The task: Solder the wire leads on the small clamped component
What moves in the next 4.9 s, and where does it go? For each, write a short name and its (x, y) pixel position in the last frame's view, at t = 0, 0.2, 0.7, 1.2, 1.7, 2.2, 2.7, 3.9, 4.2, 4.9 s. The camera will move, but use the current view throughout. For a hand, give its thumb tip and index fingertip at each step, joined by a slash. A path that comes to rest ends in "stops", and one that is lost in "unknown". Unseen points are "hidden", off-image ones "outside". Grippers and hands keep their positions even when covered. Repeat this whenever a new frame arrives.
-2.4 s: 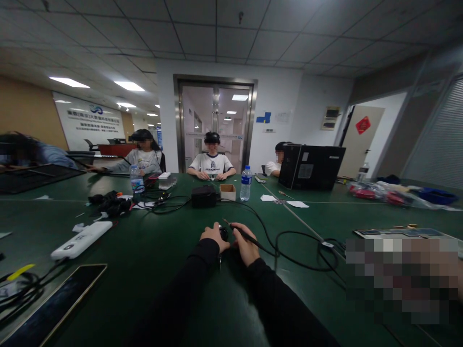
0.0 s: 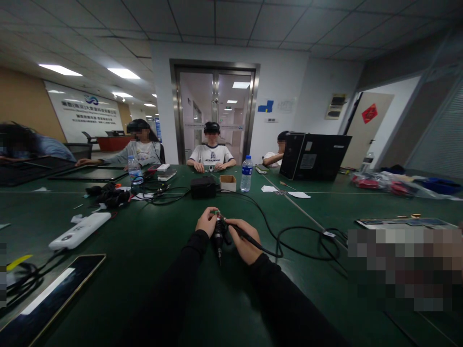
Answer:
black corded soldering iron: (242, 232) (243, 234) (244, 231) (244, 233) (242, 233) (244, 231) (244, 233) (252, 227) stops
black electric screwdriver: (219, 236) (220, 238) (219, 234) (220, 236) (219, 236) (219, 235) (219, 236) (218, 237) (217, 228) (192, 225)
left hand: (216, 217)/(218, 212) (216, 217)/(218, 212) (215, 217)/(217, 212) (216, 217)/(218, 212) (215, 217)/(218, 212) (215, 217)/(217, 212) (215, 217)/(218, 211) (217, 215)/(216, 214) (236, 226)/(220, 216) (197, 234)/(201, 218)
right hand: (232, 227)/(225, 223) (233, 227)/(226, 222) (233, 226)/(227, 222) (233, 226)/(226, 222) (231, 227)/(225, 223) (234, 226)/(228, 223) (232, 227)/(226, 224) (242, 221)/(237, 219) (245, 218)/(241, 216) (245, 219)/(241, 217)

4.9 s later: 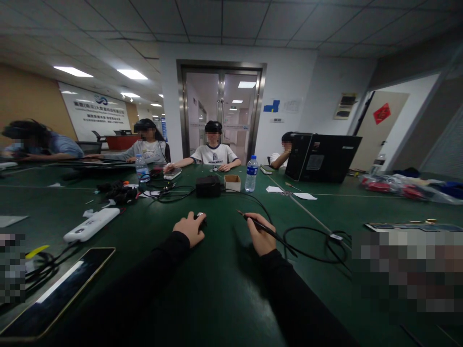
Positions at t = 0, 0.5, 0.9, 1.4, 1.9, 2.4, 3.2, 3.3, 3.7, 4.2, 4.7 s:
black corded soldering iron: (259, 225) (258, 224) (257, 224) (257, 225) (257, 225) (256, 225) (256, 226) (256, 226) (253, 226) (250, 228) (247, 230)
black electric screwdriver: (197, 223) (142, 210) (123, 212) hidden hidden hidden hidden hidden hidden hidden hidden
black electric screwdriver: hidden hidden hidden (143, 214) (207, 223) (214, 230) (217, 236) stops
left hand: (202, 231)/(206, 215) (147, 216)/(148, 204) (127, 216)/(128, 205) (147, 219)/(147, 206) (212, 232)/(211, 214) (222, 242)/(222, 218) (226, 226)/(215, 214) (221, 216)/(212, 214) (221, 210)/(220, 219) (219, 218)/(223, 212) (219, 217)/(220, 212)
right hand: (249, 218)/(245, 216) (248, 218)/(244, 216) (248, 218)/(244, 215) (247, 218)/(243, 216) (247, 219)/(242, 216) (247, 219)/(242, 216) (246, 220)/(241, 216) (246, 220)/(240, 217) (243, 221)/(238, 218) (240, 223)/(233, 220) (238, 224)/(231, 221)

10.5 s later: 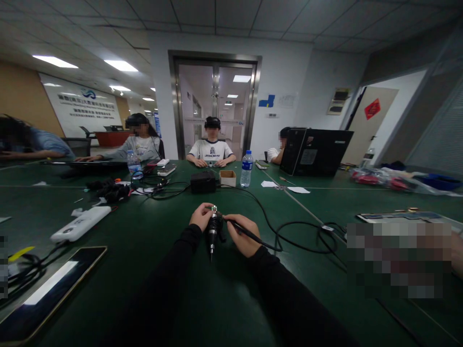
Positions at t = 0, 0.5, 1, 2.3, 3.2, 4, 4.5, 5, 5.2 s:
black corded soldering iron: (240, 227) (242, 226) (241, 224) (247, 221) stops
black electric screwdriver: (213, 231) (213, 232) (213, 233) (212, 223) (162, 210) (128, 206) hidden hidden hidden
black electric screwdriver: hidden hidden hidden hidden hidden hidden hidden (142, 208) (153, 209)
left hand: (214, 212)/(213, 208) (211, 212)/(213, 210) (209, 212)/(214, 213) (230, 223)/(216, 211) (167, 215)/(168, 204) (140, 212)/(131, 199) (139, 213)/(127, 198) (150, 212)/(142, 200) (159, 213)/(151, 201)
right hand: (230, 223)/(223, 219) (232, 221)/(225, 218) (233, 221)/(226, 217) (239, 216)/(233, 213) stops

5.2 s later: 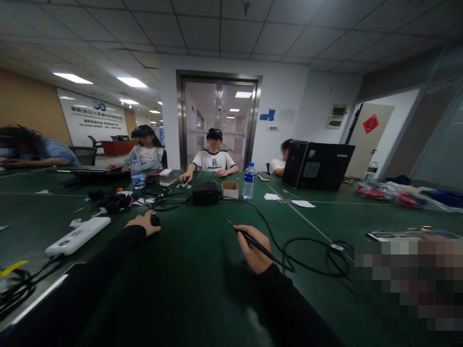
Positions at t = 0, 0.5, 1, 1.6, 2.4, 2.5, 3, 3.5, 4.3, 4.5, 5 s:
black electric screwdriver: (153, 221) (220, 242) (217, 247) stops
left hand: (160, 225)/(151, 212) (232, 249)/(216, 227) (217, 220)/(220, 228) (219, 226)/(218, 220) stops
right hand: (241, 232)/(235, 228) (243, 231)/(237, 227) (241, 231)/(235, 229) (237, 235)/(229, 231) (234, 238)/(227, 234) stops

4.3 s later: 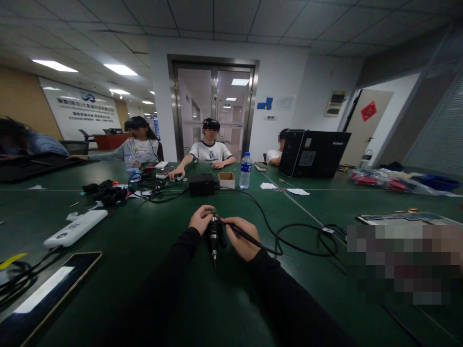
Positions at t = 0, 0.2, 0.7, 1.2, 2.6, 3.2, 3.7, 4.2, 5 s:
black corded soldering iron: (239, 230) (240, 230) (240, 230) (243, 228) (248, 222) (248, 223) (246, 223) (243, 219) (248, 216)
black electric screwdriver: (214, 236) (215, 236) (215, 236) (215, 236) (206, 227) (167, 215) (140, 210) hidden hidden
left hand: (213, 216)/(214, 209) (213, 216)/(214, 210) (214, 215)/(213, 210) (213, 216)/(213, 212) (212, 238)/(214, 219) (172, 222)/(174, 207) (144, 217)/(144, 203) (140, 217)/(138, 204) (136, 217)/(129, 208)
right hand: (229, 226)/(222, 223) (229, 226)/(222, 223) (230, 225)/(223, 223) (232, 223)/(226, 221) (240, 219)/(235, 216) (240, 219)/(233, 216) (238, 219)/(233, 216) (234, 215)/(229, 211) (240, 210)/(236, 206)

